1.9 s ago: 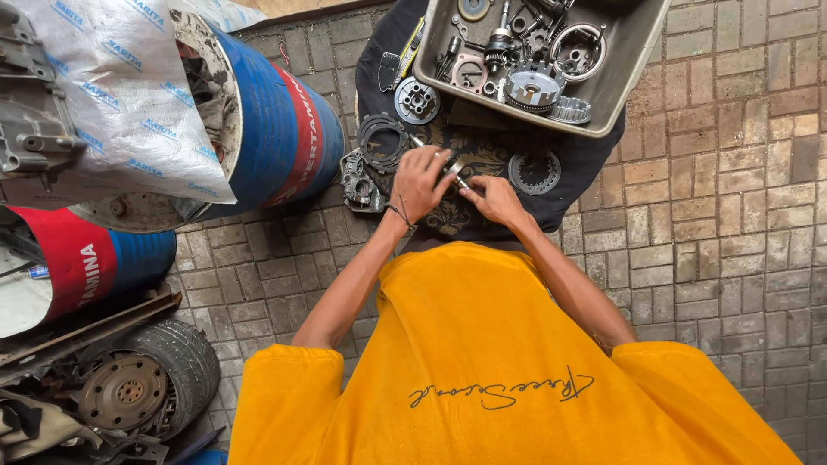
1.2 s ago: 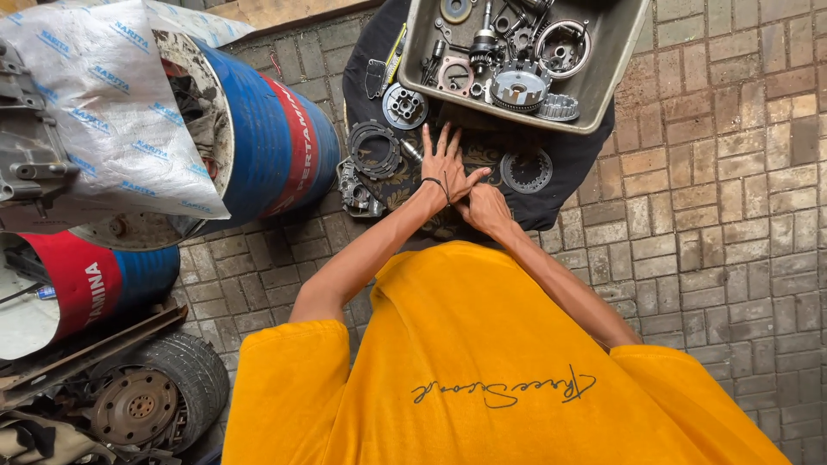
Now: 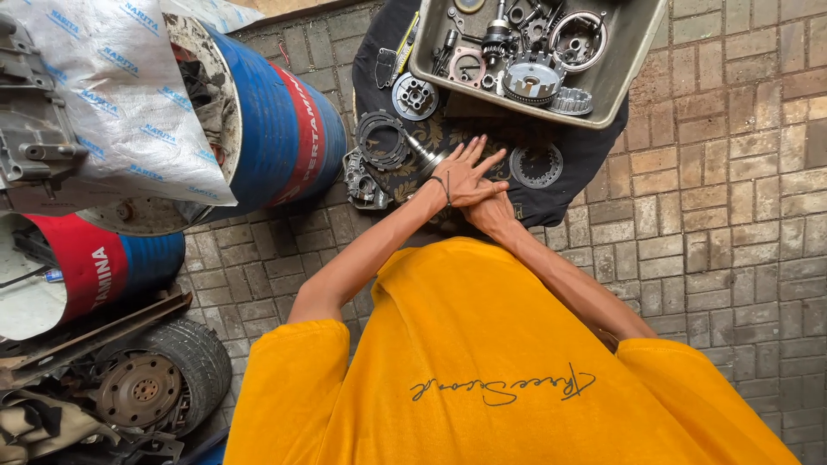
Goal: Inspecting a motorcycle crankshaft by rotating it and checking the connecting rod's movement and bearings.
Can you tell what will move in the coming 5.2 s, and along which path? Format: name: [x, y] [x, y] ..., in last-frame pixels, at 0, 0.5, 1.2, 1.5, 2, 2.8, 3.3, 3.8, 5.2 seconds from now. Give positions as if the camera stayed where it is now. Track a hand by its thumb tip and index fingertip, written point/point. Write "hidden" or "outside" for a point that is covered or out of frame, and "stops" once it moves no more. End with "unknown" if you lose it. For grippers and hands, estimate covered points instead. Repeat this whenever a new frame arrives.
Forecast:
left hand: [505, 183]/[499, 149] [469, 180]/[450, 140] [449, 184]/[437, 157] [450, 186]/[439, 157] [450, 186]/[439, 158] [453, 187]/[447, 154] [458, 180]/[452, 148] stops
right hand: [462, 201]/[469, 196] [459, 203]/[468, 193] [462, 167]/[456, 163] [461, 169]/[453, 164] [461, 171]/[453, 166] [459, 177]/[449, 170] [463, 172]/[453, 166] [465, 174]/[451, 167] [471, 163]/[470, 148]

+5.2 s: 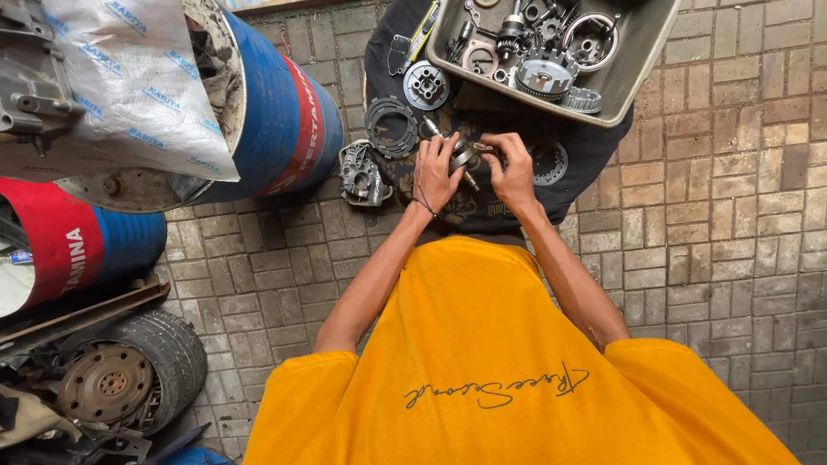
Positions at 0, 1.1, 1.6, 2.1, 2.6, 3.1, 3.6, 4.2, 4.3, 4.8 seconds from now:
steel motorcycle crankshaft: [456, 154] [453, 156] [453, 160] [449, 155] [442, 160] [441, 164] stops
pink folded sandpaper: [483, 147] [481, 149] [480, 154] [476, 151] [472, 148] [467, 155] [463, 157] [471, 162] stops
left hand: [461, 169]/[458, 136] [462, 172]/[457, 139] [458, 173]/[456, 141] [457, 174]/[453, 141] [446, 181]/[436, 153] [444, 184]/[431, 161] [443, 188]/[427, 168] stops
right hand: [480, 155]/[481, 139] [473, 163]/[462, 157] [474, 162]/[460, 153] [476, 163]/[463, 155] [470, 161]/[454, 158] [467, 166]/[452, 164] [463, 173]/[445, 172] [474, 173]/[453, 170] [475, 171]/[456, 166] [467, 168]/[461, 161]

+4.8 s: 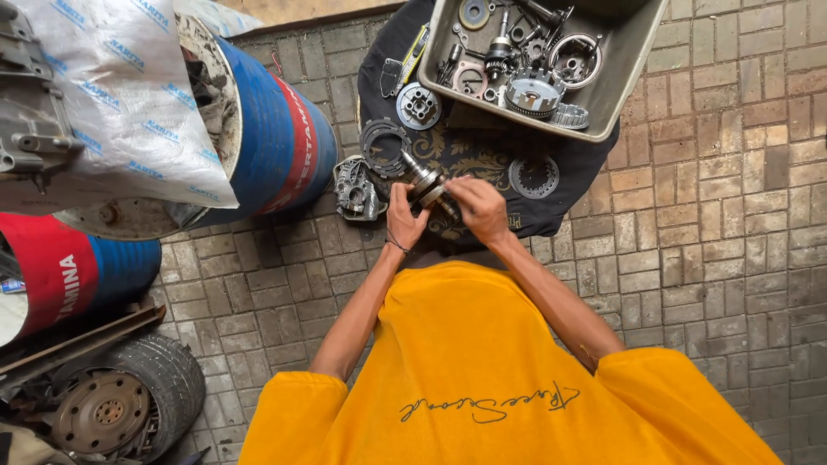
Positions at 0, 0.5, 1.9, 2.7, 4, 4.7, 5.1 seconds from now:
pink folded sandpaper: [455, 183] [496, 179] [492, 167] stops
left hand: [434, 201]/[414, 189] [433, 197]/[410, 166] [447, 196]/[426, 184] [440, 187]/[420, 186] [449, 195]/[422, 190] [468, 180]/[459, 154] [467, 181]/[455, 166]
right hand: [454, 187]/[447, 181] [501, 169]/[509, 152] [438, 181]/[444, 165] [404, 163]/[414, 136] [449, 155]/[465, 157] [463, 204]/[466, 199] [458, 187]/[458, 200]

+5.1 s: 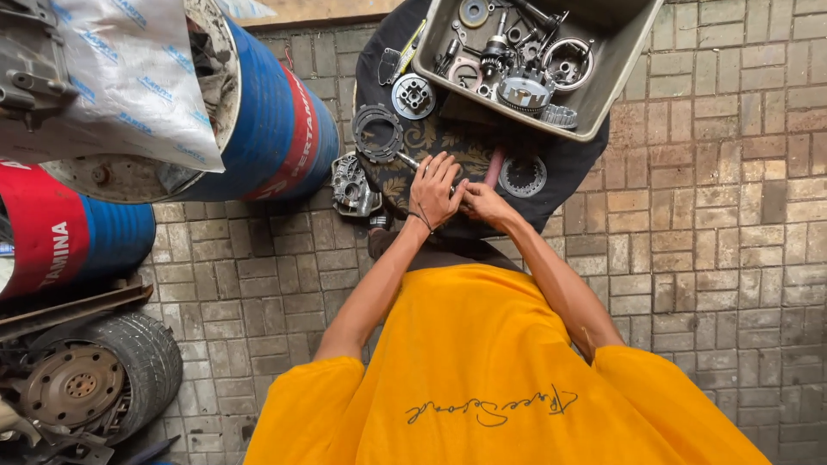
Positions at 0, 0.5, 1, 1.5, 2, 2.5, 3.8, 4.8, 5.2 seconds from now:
steel motorcycle crankshaft: [437, 181] [434, 184] [426, 187] [427, 187] [430, 181] [422, 189] [426, 186] stops
left hand: [468, 184]/[458, 169] [476, 179]/[469, 142] [444, 168]/[428, 138] [449, 197]/[427, 154] [479, 178]/[469, 136] [448, 211]/[445, 176] [474, 188]/[458, 153] [396, 160]/[396, 156] [428, 209]/[416, 195]
right hand: [459, 191]/[459, 204] [450, 196]/[450, 206] [448, 195]/[450, 209] [449, 198]/[448, 208] [456, 198]/[455, 206] [449, 194]/[451, 200] [456, 201]/[445, 193] [452, 191]/[457, 201] [443, 178]/[446, 173]

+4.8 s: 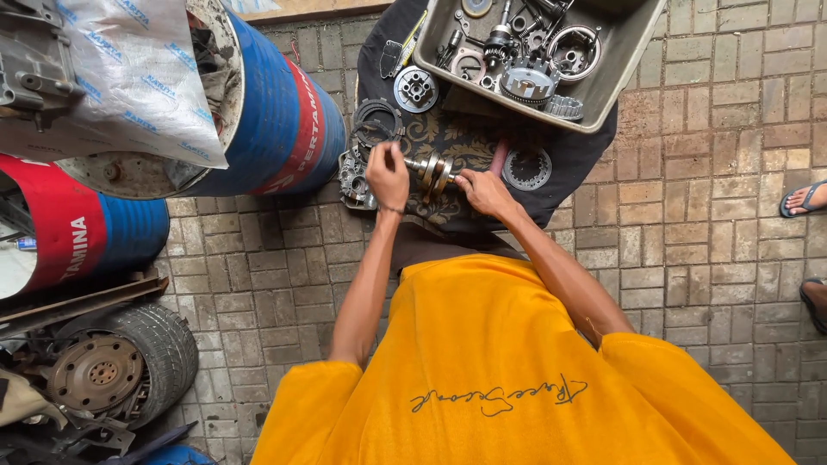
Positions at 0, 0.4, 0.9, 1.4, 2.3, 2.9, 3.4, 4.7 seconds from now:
steel motorcycle crankshaft: [434, 173] [433, 172] [432, 173] [436, 167] [439, 151] [443, 140] [441, 161] [442, 172]
pink folded sandpaper: [498, 160] [498, 160] [498, 160] [490, 153] [476, 140] [469, 142] [473, 127] [459, 160]
left hand: [400, 147]/[400, 143] [432, 197]/[421, 183] [432, 199]/[428, 198] [436, 194]/[426, 194] [437, 179]/[428, 176] [459, 154]/[432, 135] [450, 175]/[437, 153] [454, 187]/[440, 162]
right hand: [457, 178]/[462, 190] [447, 165]/[451, 160] [405, 165]/[421, 132] [482, 150]/[509, 141] [480, 150]/[475, 131] [465, 146]/[473, 138] [484, 134]/[479, 130] [465, 164]/[456, 155]

